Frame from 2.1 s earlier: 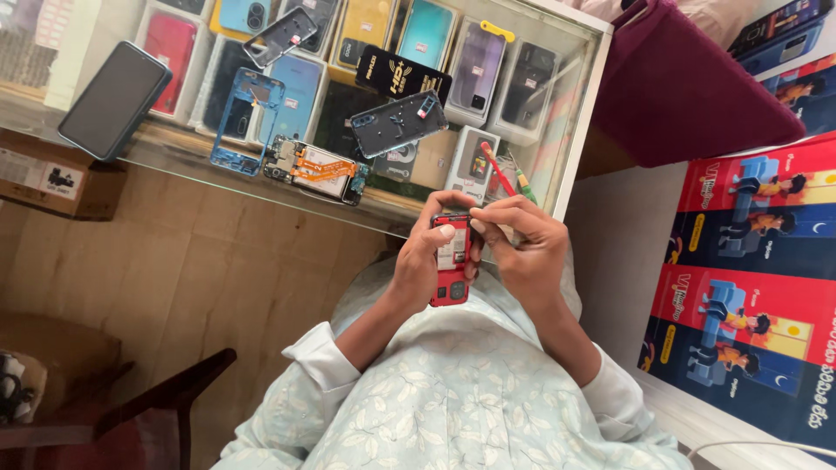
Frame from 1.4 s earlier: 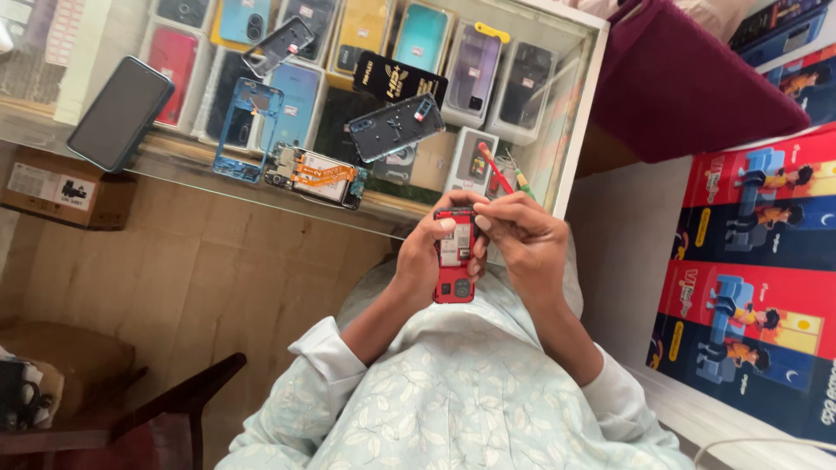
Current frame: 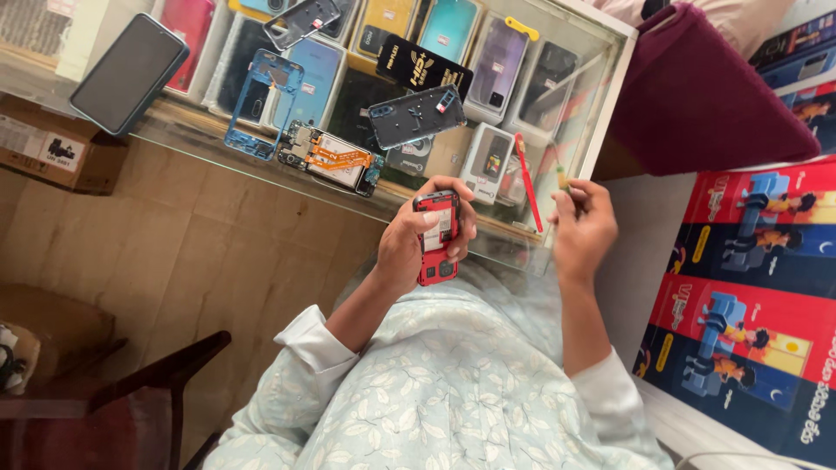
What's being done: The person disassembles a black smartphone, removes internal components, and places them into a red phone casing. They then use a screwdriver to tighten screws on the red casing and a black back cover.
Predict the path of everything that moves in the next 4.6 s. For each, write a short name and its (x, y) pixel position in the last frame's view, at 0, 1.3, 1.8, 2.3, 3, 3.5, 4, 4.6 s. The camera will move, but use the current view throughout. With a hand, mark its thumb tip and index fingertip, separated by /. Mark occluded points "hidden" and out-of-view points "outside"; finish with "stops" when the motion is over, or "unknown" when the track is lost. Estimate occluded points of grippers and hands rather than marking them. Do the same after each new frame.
green and yellow screwdriver: (563, 183) (513, 226) (516, 229) (513, 230) (526, 235) (526, 239) (525, 240) (523, 246)
left hand: (433, 215)/(464, 197) (442, 220)/(462, 198) (444, 227)/(465, 208) (440, 229)/(461, 212) (444, 216)/(462, 186) (455, 214)/(453, 187) (462, 223)/(452, 191) (466, 234)/(459, 200)
right hand: (558, 185)/(569, 176) (522, 238)/(522, 225) (530, 242)/(524, 223) (524, 242)/(522, 223) (535, 245)/(544, 229) (531, 250)/(538, 235) stops

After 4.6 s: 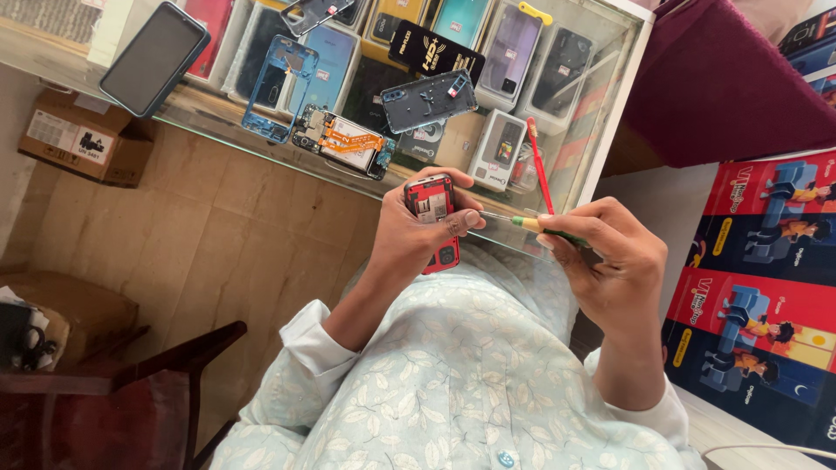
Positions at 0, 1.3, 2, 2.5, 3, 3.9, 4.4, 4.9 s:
red phone casing: (435, 222) (439, 221) (436, 216) (438, 215) (439, 215) (432, 207) (477, 192) (502, 190)
green and yellow screwdriver: (532, 225) (501, 230) (482, 211) (484, 211) (483, 210) (504, 207) (513, 210) (537, 213)
left hand: (475, 214)/(469, 181) (429, 178)/(460, 192) (448, 172)/(457, 191) (452, 174)/(456, 192) (451, 175)/(457, 194) (431, 161)/(445, 165) (449, 146)/(467, 142) (345, 14)/outside
right hand: (539, 234)/(546, 215) (504, 238)/(512, 224) (473, 209)/(488, 206) (476, 213)/(489, 209) (475, 211)/(486, 207) (495, 208)/(490, 187) (484, 197)/(485, 203) (508, 192)/(503, 190)

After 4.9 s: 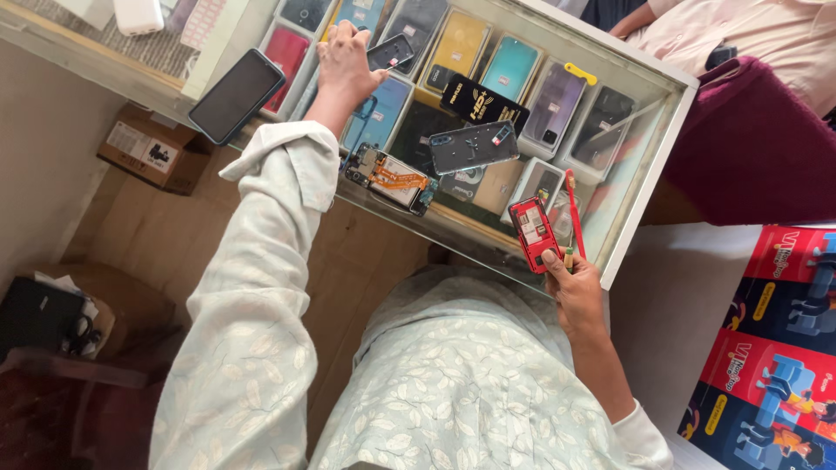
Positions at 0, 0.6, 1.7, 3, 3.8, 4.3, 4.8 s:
red phone casing: (536, 235) (547, 230) (526, 245) (465, 267) (494, 285) (500, 286) (501, 287)
green and yellow screwdriver: (568, 261) (580, 258) (562, 271) (525, 215) (557, 247) (559, 255) (571, 261)
small black phone back cover: (383, 56) (394, 56) (501, 221) (507, 219) stops
left hand: (403, 64)/(378, 13) (417, 60)/(396, 37) (511, 236)/(508, 203) (451, 216)/(493, 226) (478, 227)/(523, 247) (489, 235)/(523, 245) (491, 234)/(526, 246)
right hand: (541, 238)/(537, 235) (553, 238)/(550, 238) (538, 257)/(535, 259) (515, 206)/(517, 199) (535, 251)/(539, 249) stops

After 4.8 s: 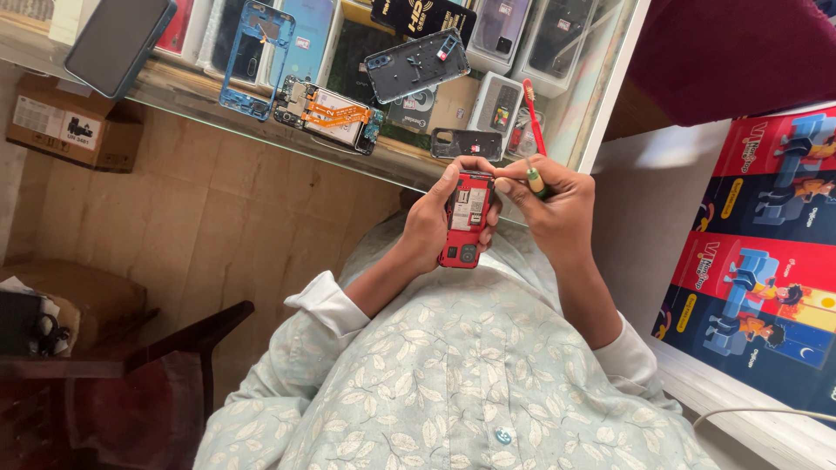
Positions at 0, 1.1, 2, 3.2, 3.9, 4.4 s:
red phone casing: (466, 219) (450, 205) stops
green and yellow screwdriver: (536, 181) (519, 190) (505, 192) stops
left hand: (449, 164)/(488, 171) (431, 156)/(469, 163) (463, 160)/(483, 171) stops
right hand: (498, 182)/(500, 171) (515, 194)/(518, 181) (498, 190)/(514, 188) (493, 186)/(501, 184) stops

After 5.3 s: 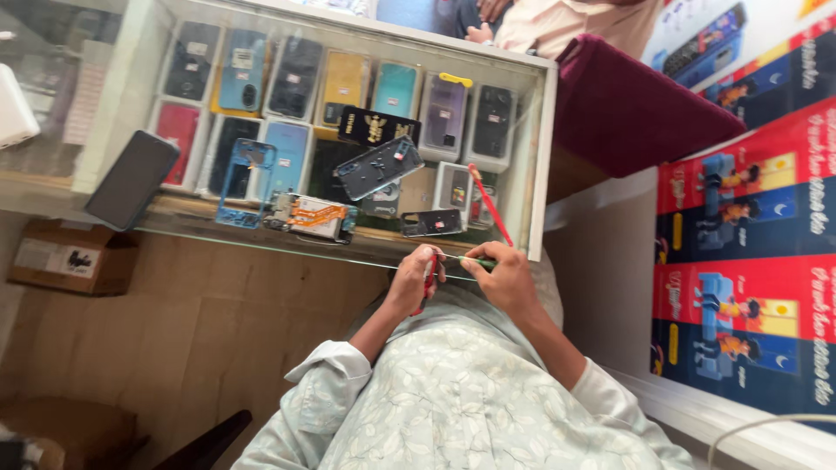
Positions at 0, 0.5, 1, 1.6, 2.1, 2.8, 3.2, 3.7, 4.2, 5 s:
red phone casing: (427, 279) (427, 280) (431, 276) (405, 277) (409, 288) (418, 290) (413, 291) (429, 295) (443, 303) (434, 272)
green and yellow screwdriver: (473, 261) (473, 262) (472, 260) (505, 239) (468, 216) (460, 212) (461, 211) (468, 229) (474, 260) (486, 244)
left hand: (435, 234)/(453, 249) (433, 234)/(451, 249) (435, 234)/(452, 249) (386, 229)/(413, 229) (402, 253)/(428, 240) (411, 258)/(439, 243) (407, 258)/(434, 243) (424, 270)/(430, 226) (440, 276)/(449, 225) (443, 249)/(456, 248)
right hand: (461, 254)/(468, 251) (460, 256)/(466, 252) (461, 260)/(469, 250) (493, 237)/(495, 221) (450, 207)/(454, 200) (447, 210)/(449, 201) (440, 206)/(446, 199) (446, 230)/(448, 227) (453, 258)/(447, 252) (482, 254)/(483, 237)

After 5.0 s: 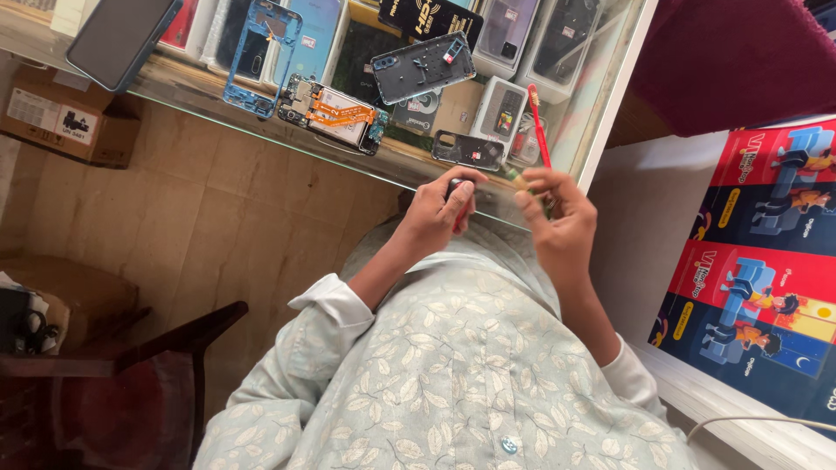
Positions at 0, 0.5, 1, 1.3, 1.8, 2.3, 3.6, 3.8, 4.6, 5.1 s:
red phone casing: (458, 204) (450, 194) (452, 192) (457, 193) (456, 192) (455, 192) (454, 188) (455, 187) (446, 184) (442, 214)
green and yellow screwdriver: (525, 184) (500, 203) (498, 200) (500, 199) (499, 198) (497, 197) (496, 194) (500, 195) (513, 189) (520, 191)
left hand: (474, 181)/(487, 181) (468, 176)/(476, 172) (467, 177)/(472, 174) (470, 177)/(472, 173) (470, 177)/(472, 173) (468, 180)/(470, 177) (467, 177)/(470, 178) (469, 174)/(471, 174) (465, 172)/(459, 192) (452, 166)/(464, 180)
right hand: (518, 194)/(523, 174) (495, 204)/(498, 196) (496, 200)/(499, 194) (497, 196)/(502, 194) (497, 192)/(504, 197) (496, 191)/(502, 195) (489, 192)/(495, 192) (495, 185)/(497, 189) (509, 177)/(497, 168) (506, 180)/(509, 171)

